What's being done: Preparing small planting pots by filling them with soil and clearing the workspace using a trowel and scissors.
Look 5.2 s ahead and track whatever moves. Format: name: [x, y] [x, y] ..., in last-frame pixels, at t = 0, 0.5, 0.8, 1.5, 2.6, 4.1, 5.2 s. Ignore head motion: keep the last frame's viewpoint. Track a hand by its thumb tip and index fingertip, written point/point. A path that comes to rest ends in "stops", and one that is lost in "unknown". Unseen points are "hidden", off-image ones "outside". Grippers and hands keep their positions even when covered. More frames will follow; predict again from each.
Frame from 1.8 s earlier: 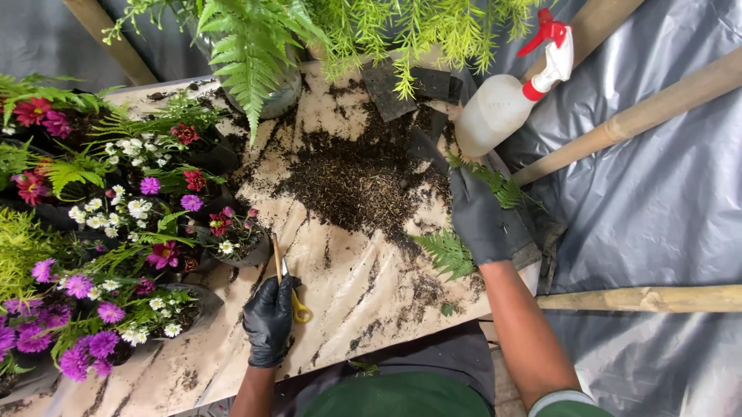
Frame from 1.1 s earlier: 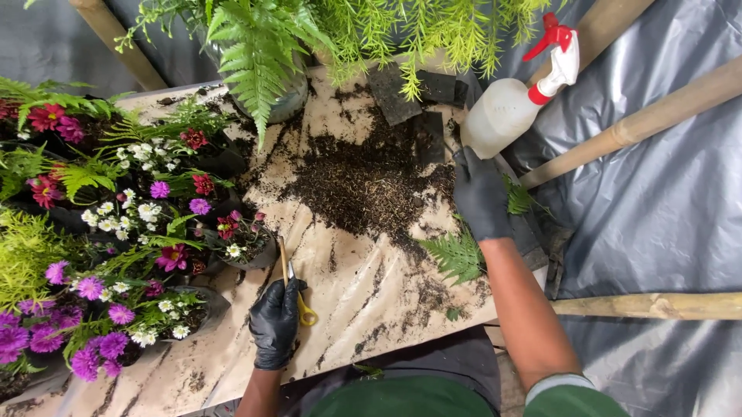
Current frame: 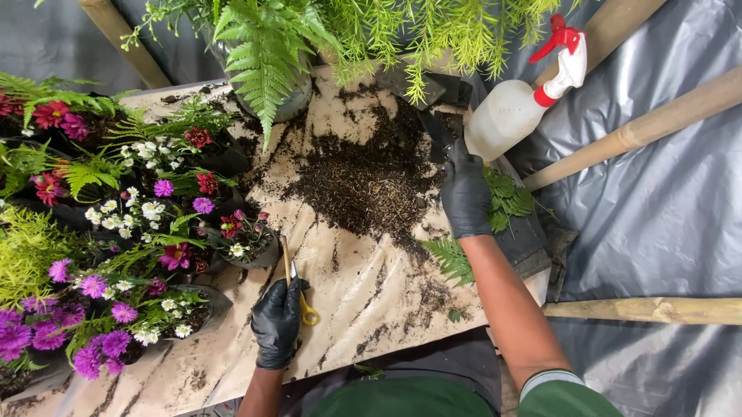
black hand trowel: [442, 138] [416, 160] [418, 135] [415, 184] [419, 179] stops
yellow-handled scissors: [303, 298] [303, 298] [302, 298] [302, 296] [362, 259] [452, 260] [449, 262]
thin wooden stick: [289, 276] [288, 276] [288, 277] [289, 275] [350, 257] [379, 272] [458, 246]
left hand: [294, 284]/[302, 281] [295, 284]/[302, 282] [296, 284]/[303, 283] [295, 284]/[303, 282] [358, 245]/[366, 246] [388, 262]/[395, 265] [320, 282]/[321, 269]
right hand: [448, 163]/[458, 140] [435, 178]/[432, 152] [430, 157]/[434, 133] [433, 206]/[433, 182] [375, 276]/[372, 267] [432, 290]/[440, 265] [450, 149]/[450, 147]

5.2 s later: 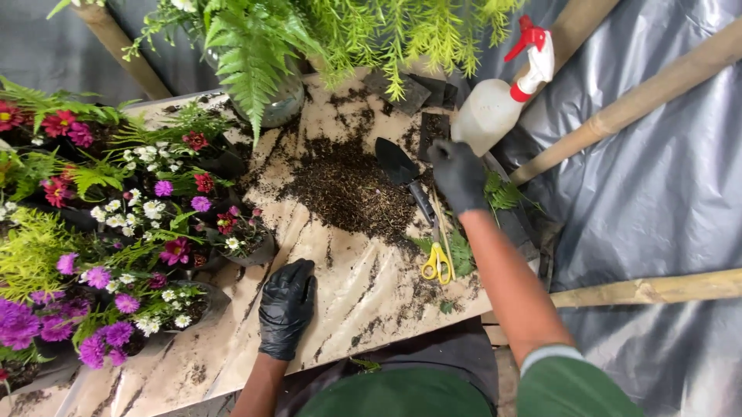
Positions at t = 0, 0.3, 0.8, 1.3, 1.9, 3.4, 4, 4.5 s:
small black plastic planting bag: [434, 133] [434, 133] [430, 130] [419, 158] [356, 264] [355, 281] [351, 291] [350, 287]
left hand: [311, 274]/[311, 261] [309, 273]/[310, 261] [307, 273]/[309, 260] [313, 278]/[313, 264] [361, 294]/[356, 275] [341, 298]/[344, 295] [344, 282]/[340, 265] [344, 279]/[332, 273]
right hand: [432, 145]/[433, 144] [421, 114]/[421, 128] [436, 146]/[435, 147] [424, 161]/[426, 163] [371, 294]/[363, 275] [370, 291]/[369, 289] [374, 285]/[374, 287] [355, 312]/[351, 298]

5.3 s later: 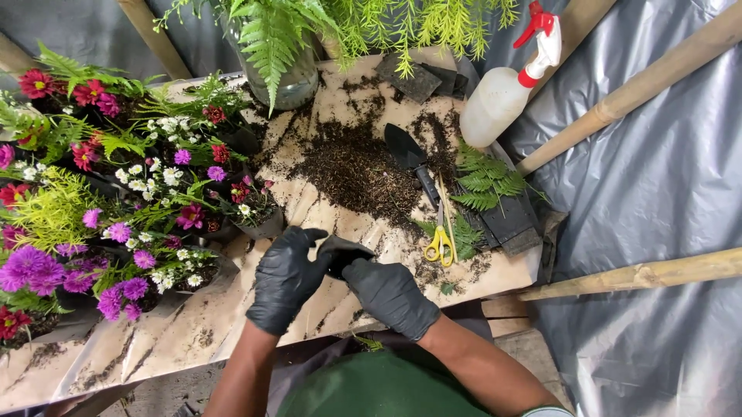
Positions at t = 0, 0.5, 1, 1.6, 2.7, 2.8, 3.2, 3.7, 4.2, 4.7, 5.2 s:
small black plastic planting bag: [343, 256] [347, 259] [314, 249] [317, 249] [317, 249] [317, 249] [315, 249] stops
small green stem piece: hidden hidden hidden hidden [400, 156] [414, 148] [438, 163] stops
left hand: [331, 245]/[325, 232] [357, 283]/[314, 226] [332, 272]/[280, 222] [334, 269]/[283, 224] [338, 269]/[289, 224] [338, 268]/[288, 223] [333, 266]/[283, 222] [325, 267]/[274, 220] [330, 264]/[276, 221] stops
right hand: [357, 287]/[362, 294] [329, 286]/[334, 272] [387, 214]/[401, 203] [422, 209]/[429, 208] [406, 158]/[409, 156] [430, 153]/[432, 149] [442, 194]/[445, 186] [446, 233]/[448, 224] [433, 232]/[440, 225] [424, 211]/[430, 192] [422, 193]/[427, 182]

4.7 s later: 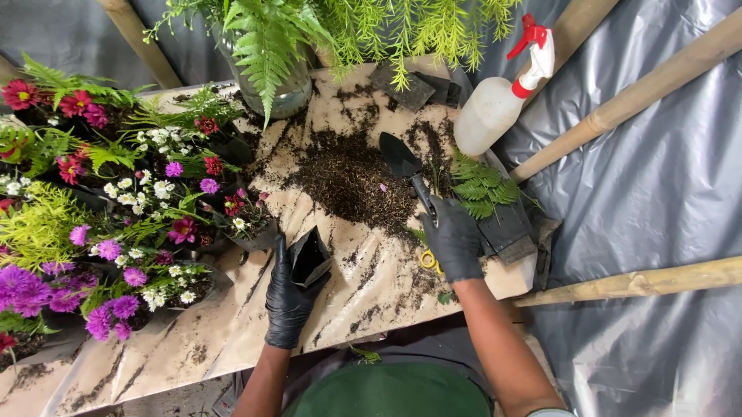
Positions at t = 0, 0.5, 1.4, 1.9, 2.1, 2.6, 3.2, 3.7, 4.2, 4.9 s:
black hand trowel: [410, 170] [407, 164] [391, 262] [412, 266] [413, 270] [391, 233] [374, 219] [370, 253] [338, 250] [349, 230]
small black plastic planting bag: [310, 257] [308, 257] [310, 258] [310, 258] [312, 258] [312, 258] [318, 250] [322, 250] [321, 257] [327, 251]
left hand: [328, 275]/[275, 231] [328, 273]/[276, 233] [328, 275]/[280, 240] [328, 275]/[279, 240] [329, 278]/[282, 241] [332, 277]/[280, 237] [334, 270]/[280, 230] [337, 272]/[286, 228] [339, 271]/[293, 228] [330, 257]/[294, 222]
right hand: [420, 220]/[427, 201] [418, 201]/[423, 191] [412, 284]/[403, 290] [436, 291]/[438, 270] [428, 307]/[440, 277] [405, 270]/[411, 250] [410, 238]/[406, 226] [423, 251]/[409, 241] [368, 255]/[370, 242] [395, 243]/[381, 215]

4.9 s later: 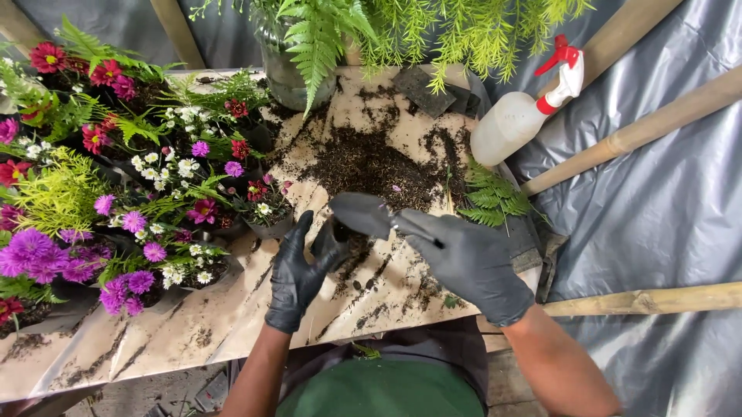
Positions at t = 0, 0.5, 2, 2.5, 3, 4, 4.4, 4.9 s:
black hand trowel: [388, 220] [406, 218] [406, 217] [406, 217] [406, 217] [468, 266] [420, 216] [395, 197]
left hand: [346, 251]/[312, 212] [339, 225]/[330, 216] [341, 228]/[335, 199] [376, 303]/[375, 286] [326, 240]/[322, 231] [320, 242]/[318, 225] [321, 242]/[319, 226] [325, 235]/[322, 227]
right hand: [418, 240]/[405, 212] [412, 238]/[417, 223] [347, 261]/[345, 253] [342, 267]/[349, 261] [367, 257]/[367, 245] [473, 290]/[481, 272] [414, 235]/[423, 232] [392, 221]/[398, 203]

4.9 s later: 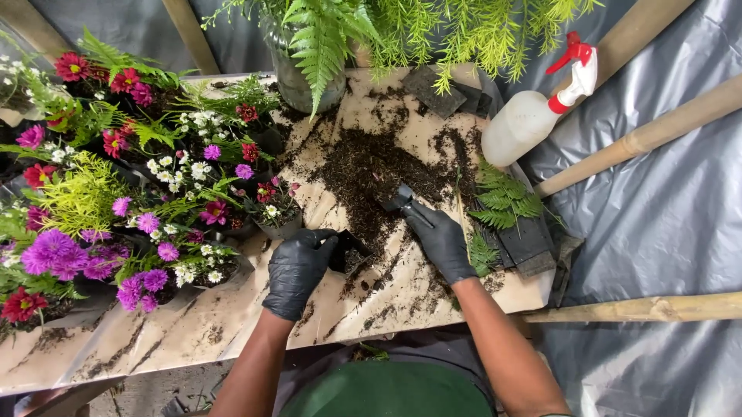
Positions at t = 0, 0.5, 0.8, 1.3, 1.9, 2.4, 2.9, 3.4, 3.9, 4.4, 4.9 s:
black hand trowel: [402, 200] [413, 239] [407, 252] [410, 243] [391, 228] [380, 195] [406, 234] [402, 236] [398, 218] stops
left hand: [334, 238]/[331, 229] [335, 235]/[331, 229] [339, 235]/[335, 228] [334, 237]/[331, 230] [331, 235]/[327, 229] [335, 233]/[329, 229] [330, 230]/[325, 226] [331, 231]/[325, 227] [331, 251]/[317, 237] [330, 246]/[323, 227] [330, 237]/[324, 230]
right hand: [401, 223]/[407, 206] [435, 253]/[430, 234] [426, 270]/[419, 249] [425, 265]/[413, 235] [389, 245]/[393, 230] [377, 211]/[382, 197] [423, 256]/[421, 235] [419, 264]/[425, 244] [388, 235]/[391, 215] [353, 237]/[354, 230] [363, 258]/[354, 249]

